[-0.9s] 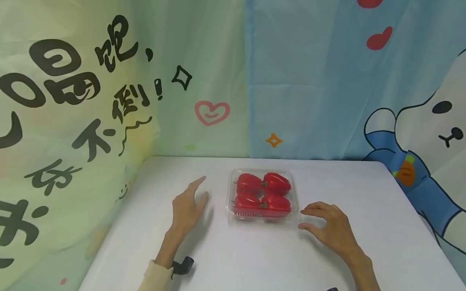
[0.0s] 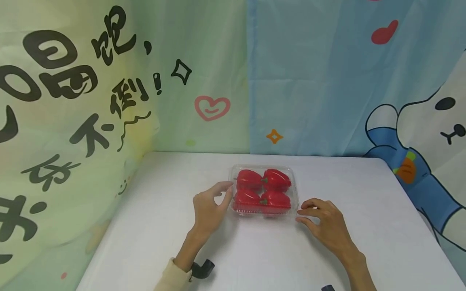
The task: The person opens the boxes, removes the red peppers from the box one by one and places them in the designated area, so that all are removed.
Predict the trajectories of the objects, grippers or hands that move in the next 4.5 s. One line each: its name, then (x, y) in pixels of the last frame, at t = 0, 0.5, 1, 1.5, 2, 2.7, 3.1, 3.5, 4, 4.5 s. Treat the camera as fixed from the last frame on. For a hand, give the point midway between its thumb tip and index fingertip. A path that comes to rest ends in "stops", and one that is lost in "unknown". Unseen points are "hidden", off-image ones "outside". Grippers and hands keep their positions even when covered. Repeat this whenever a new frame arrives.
left hand: (238, 184) (271, 207) (293, 222) (303, 224) (303, 218) (302, 215) stops

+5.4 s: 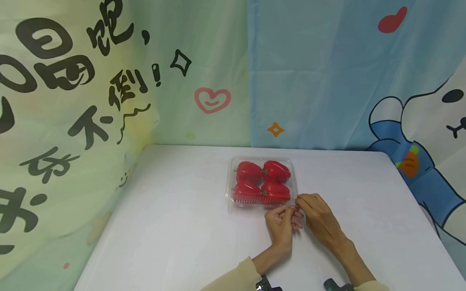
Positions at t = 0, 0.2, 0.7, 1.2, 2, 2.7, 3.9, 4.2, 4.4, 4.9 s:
clear plastic clamshell box lid: (262, 179) (262, 178) (262, 177) (262, 177) (269, 149) (267, 140) (263, 146) (263, 149) (262, 151) (262, 155)
left hand: (300, 206) (300, 206) (300, 206) (299, 205) (300, 206) (300, 205) (300, 220) (302, 225) (307, 238) (295, 230)
right hand: (304, 202) (303, 202) (304, 202) (303, 202) (313, 154) (308, 133) (298, 148) (296, 150) stops

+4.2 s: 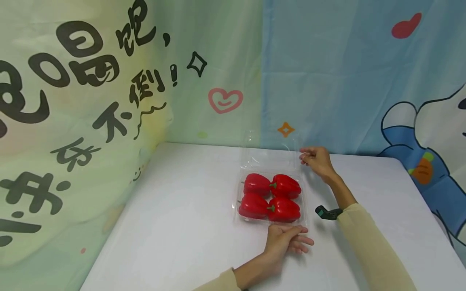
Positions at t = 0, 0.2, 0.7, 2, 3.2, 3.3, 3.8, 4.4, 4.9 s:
left hand: (308, 226) (313, 239) (302, 229) (241, 173) (244, 175) stops
right hand: (305, 153) (304, 154) (304, 157) (309, 160) (307, 169) (306, 171) (305, 176) (301, 187) (299, 194)

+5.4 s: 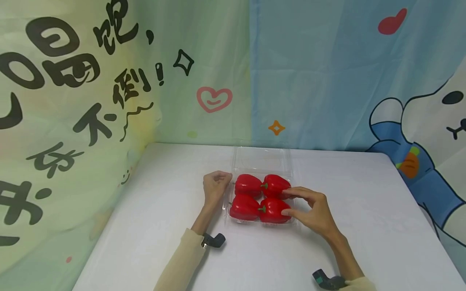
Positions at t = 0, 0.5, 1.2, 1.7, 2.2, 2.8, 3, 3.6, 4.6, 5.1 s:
right hand: (288, 199) (284, 204) (282, 207) (281, 208) (281, 208) (281, 206) (281, 205) (282, 204) (286, 200) (287, 199)

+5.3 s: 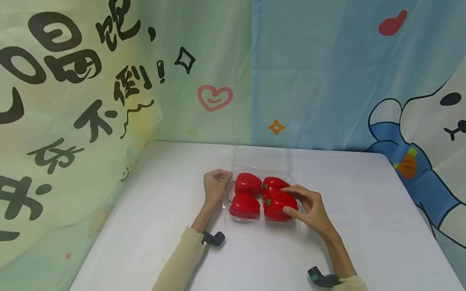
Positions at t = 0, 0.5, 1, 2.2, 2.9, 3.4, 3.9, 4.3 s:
red bell pepper: (280, 205) (283, 204) (287, 199) (297, 188) (308, 184) (309, 183) (312, 183) (314, 183)
right hand: (287, 197) (290, 197) (296, 194) (307, 183) (318, 179) (320, 178) (323, 177) (325, 177)

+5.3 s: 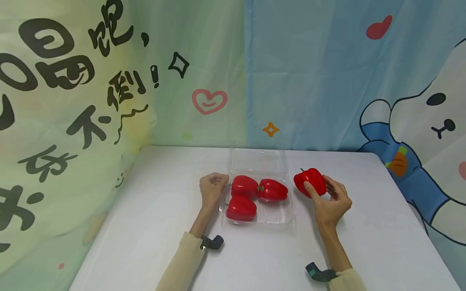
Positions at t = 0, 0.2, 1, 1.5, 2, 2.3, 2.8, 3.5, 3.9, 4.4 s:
red bell pepper: (310, 183) (309, 183) (309, 183) (309, 182) (310, 181) (309, 180) (309, 178) (309, 172) stops
right hand: (320, 177) (319, 177) (318, 177) (319, 175) (319, 173) (319, 172) (319, 170) (319, 166) stops

